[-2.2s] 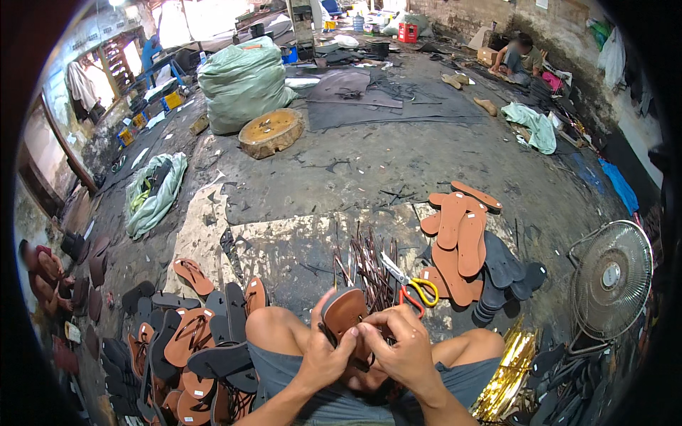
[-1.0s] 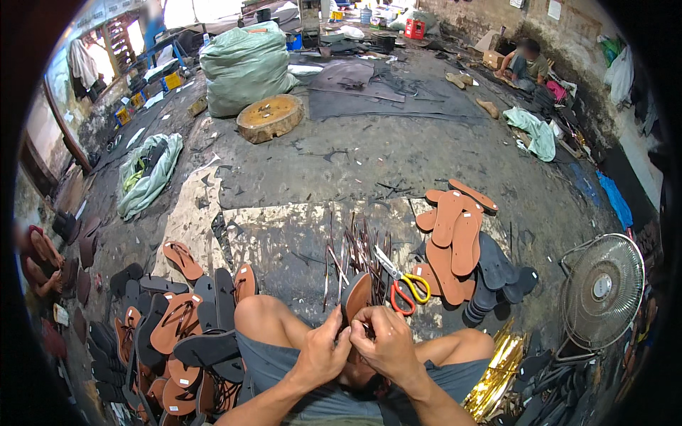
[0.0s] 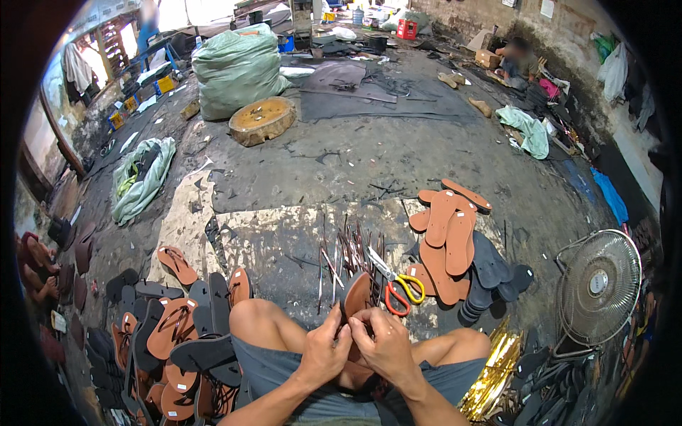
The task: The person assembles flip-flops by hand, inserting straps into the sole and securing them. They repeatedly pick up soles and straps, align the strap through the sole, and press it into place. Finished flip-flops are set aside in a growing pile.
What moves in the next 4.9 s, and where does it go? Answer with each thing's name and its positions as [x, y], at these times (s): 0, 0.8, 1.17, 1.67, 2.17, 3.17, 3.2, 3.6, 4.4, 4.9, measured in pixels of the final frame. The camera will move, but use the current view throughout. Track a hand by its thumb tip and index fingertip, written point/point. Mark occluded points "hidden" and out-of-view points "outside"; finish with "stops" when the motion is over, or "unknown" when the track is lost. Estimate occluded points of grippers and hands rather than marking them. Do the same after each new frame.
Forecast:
brown flip-flop with dark strap: [357, 314] [286, 301] hidden hidden hidden hidden hidden hidden hidden hidden
brown flip-flop sole: [438, 273] [438, 273] [435, 265] [271, 321] [281, 375] [273, 378] [273, 378] [273, 378] [287, 388] [324, 338]
thin dark brown strap: hidden hidden hidden hidden [361, 314] [340, 318] [340, 319] [347, 327] [341, 333] [338, 338]
left hand: [348, 327]/[342, 301] [258, 302]/[261, 285] [131, 315]/[127, 295] [249, 316]/[224, 280] [274, 327]/[269, 302] [331, 326]/[328, 316] [330, 326]/[328, 315] [330, 329]/[329, 317] [284, 380]/[264, 344] [325, 343]/[318, 322]
right hand: [352, 324]/[361, 319] [343, 363]/[334, 329] [432, 286]/[446, 276] [337, 308]/[342, 295] [361, 303]/[363, 297] [353, 338]/[350, 323] [352, 338]/[350, 323] [356, 340]/[349, 328] outside [341, 347]/[345, 336]

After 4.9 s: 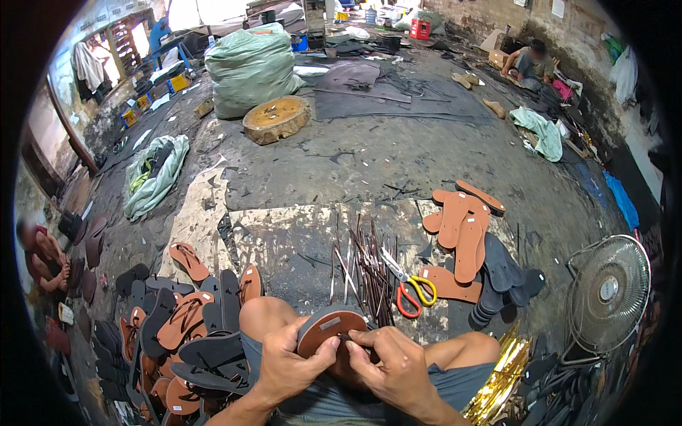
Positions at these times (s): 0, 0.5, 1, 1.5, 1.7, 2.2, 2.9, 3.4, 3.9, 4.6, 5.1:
brown flip-flop sole: [334, 339] [348, 337] [352, 338] [384, 311] [386, 310] [357, 331] [345, 326] [350, 323] [349, 321] [365, 317] [363, 311]
thin dark brown strap: [347, 339] [362, 332] [363, 329] [389, 323] [393, 329] [328, 360] [358, 340] [356, 338] [360, 337] [365, 338] hidden
left hand: [334, 343]/[329, 322] [345, 349]/[348, 312] [338, 335]/[344, 312] [319, 318]/[313, 292] [352, 343]/[361, 329] [308, 291]/[321, 279] [345, 325]/[340, 310] [354, 334]/[346, 313] [358, 329]/[347, 302] [355, 337]/[355, 314] [347, 341]/[345, 321]
right hand: [350, 348]/[355, 337] [355, 337]/[364, 331] [363, 342]/[367, 330] [376, 330]/[370, 324] [378, 334]/[370, 324] [366, 349]/[359, 335] [366, 324]/[372, 319] [365, 321]/[370, 315] [367, 323]/[374, 310] [361, 336]/[371, 331] [357, 332]/[359, 325]

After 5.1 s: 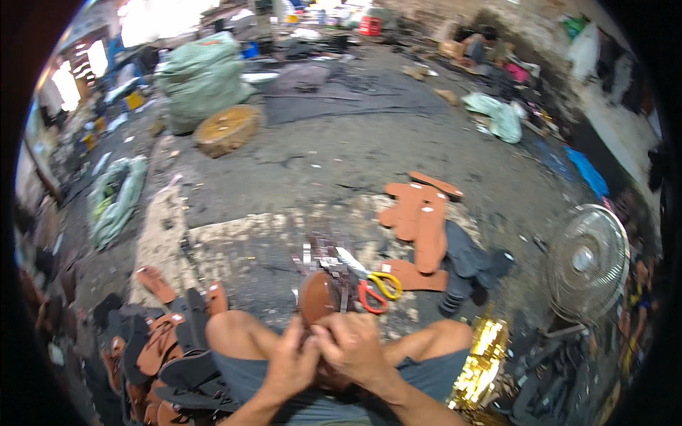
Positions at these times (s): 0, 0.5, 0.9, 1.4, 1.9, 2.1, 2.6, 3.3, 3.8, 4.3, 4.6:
brown flip-flop sole: [321, 314] [189, 398] stops
black flip-flop sole: [465, 249] [461, 249] [267, 317] [266, 389] [266, 389] [266, 389] [266, 389] [267, 399] [297, 340] [296, 320] [305, 328]
thin dark brown strap: hidden hidden hidden hidden [297, 254] [290, 273] [279, 329] [290, 341] [298, 350] [309, 329] [317, 335]
left hand: [313, 346]/[308, 326] [128, 346]/[121, 321] [238, 310]/[208, 278] [248, 318]/[243, 298] [218, 322]/[222, 310] [249, 320]/[250, 304] [276, 338]/[273, 317] [254, 380]/[249, 363] [289, 355]/[282, 332] [298, 345]/[287, 309] [289, 342]/[293, 321]
right hand: [320, 336]/[320, 329] [462, 269]/[472, 256] [321, 347]/[321, 322] [278, 315]/[274, 307] [299, 264]/[301, 260] [298, 286]/[297, 270] [291, 345]/[284, 330] outside [303, 359]/[311, 352] [309, 335]/[315, 327] [310, 341]/[315, 331]

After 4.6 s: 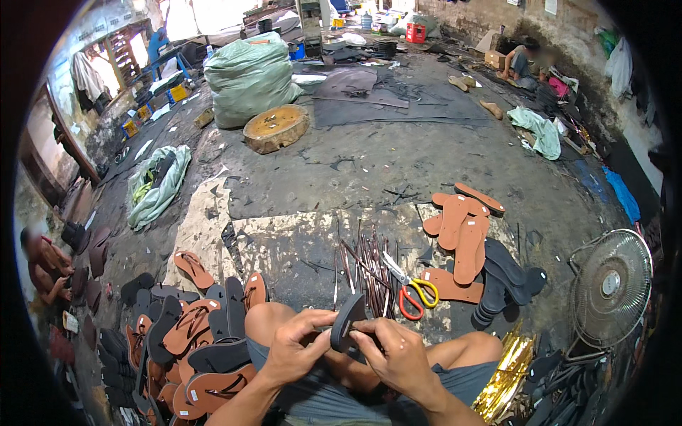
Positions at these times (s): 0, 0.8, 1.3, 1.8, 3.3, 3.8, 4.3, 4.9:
black flip-flop sole: [347, 325] [385, 308] [318, 312] [340, 330] [268, 337] [226, 354] [190, 366] [190, 366]
black flip-flop sole: [506, 268] [506, 268] [506, 268] [506, 268] [506, 268] [521, 256] [283, 366] [296, 382]
thin dark brown strap: hidden hidden hidden hidden hidden hidden [357, 264] [372, 326]
left hand: [331, 337]/[337, 317] [346, 321]/[346, 311] [312, 292]/[319, 280] [353, 336]/[349, 325] [263, 343]/[266, 322] [270, 326]/[267, 296] [257, 358]/[241, 328] [327, 325]/[326, 307]
right hand: [354, 337]/[360, 328] [383, 316]/[371, 315] [389, 343]/[406, 326] [366, 333]/[375, 330] [382, 308]/[386, 295] [511, 286]/[522, 275] [349, 281]/[360, 278] [380, 330]/[382, 327]

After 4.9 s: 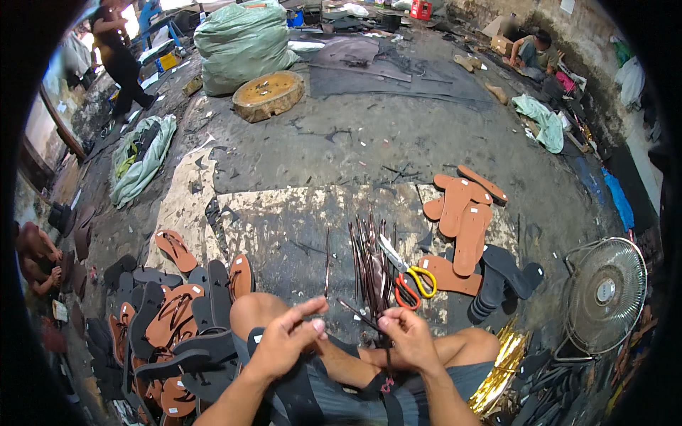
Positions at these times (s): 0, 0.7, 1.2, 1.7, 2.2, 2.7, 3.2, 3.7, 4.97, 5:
black flip-flop sole: [286, 378] [286, 378] [286, 378] [286, 378] [286, 378] [286, 378] [286, 378] [292, 392] [280, 387] [280, 387]
thin dark brown strap: [368, 319] [337, 330] [395, 309] [366, 351] [351, 338] [338, 340] [351, 338] hidden [359, 345] [359, 345]
left hand: [320, 324]/[319, 301] [295, 301]/[300, 281] [366, 399]/[372, 379] [334, 329]/[337, 312] [322, 344]/[319, 316] [326, 349]/[312, 296] [316, 343]/[295, 298] [284, 381]/[267, 350] [333, 354]/[337, 334] [335, 355]/[338, 333]
right hand: [377, 324]/[378, 321] [402, 330]/[400, 318] [396, 297]/[389, 284] [392, 335]/[390, 316] [378, 352]/[375, 336] [366, 361]/[354, 345] [354, 353]/[357, 341] outside [379, 352]/[382, 335] [375, 355]/[379, 338]

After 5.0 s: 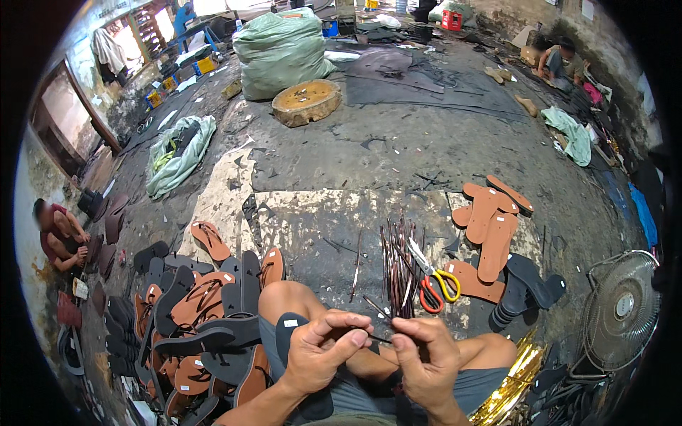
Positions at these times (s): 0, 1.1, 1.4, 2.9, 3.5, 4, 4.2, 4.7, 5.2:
black flip-flop sole: [300, 362] [306, 371] [338, 347] [363, 291] [423, 294] [341, 293] [361, 315] stops
thin dark brown strap: [380, 328] hidden hidden [392, 300] [383, 315] [375, 328] [390, 345] [386, 325] [382, 330]
left hand: [357, 336]/[362, 315] [298, 361]/[284, 326] [326, 340]/[325, 326] [337, 296]/[338, 293] [374, 311]/[377, 298] [342, 279]/[352, 266] [364, 308]/[366, 287] [372, 327]/[369, 306] [375, 330]/[367, 311]
right hand: [394, 340]/[399, 323] outside [395, 407]/[398, 393] [364, 358]/[365, 347] [404, 305]/[394, 303] [424, 323]/[435, 314] [428, 302]/[445, 291] [391, 323]/[402, 319] [384, 323]/[395, 320]

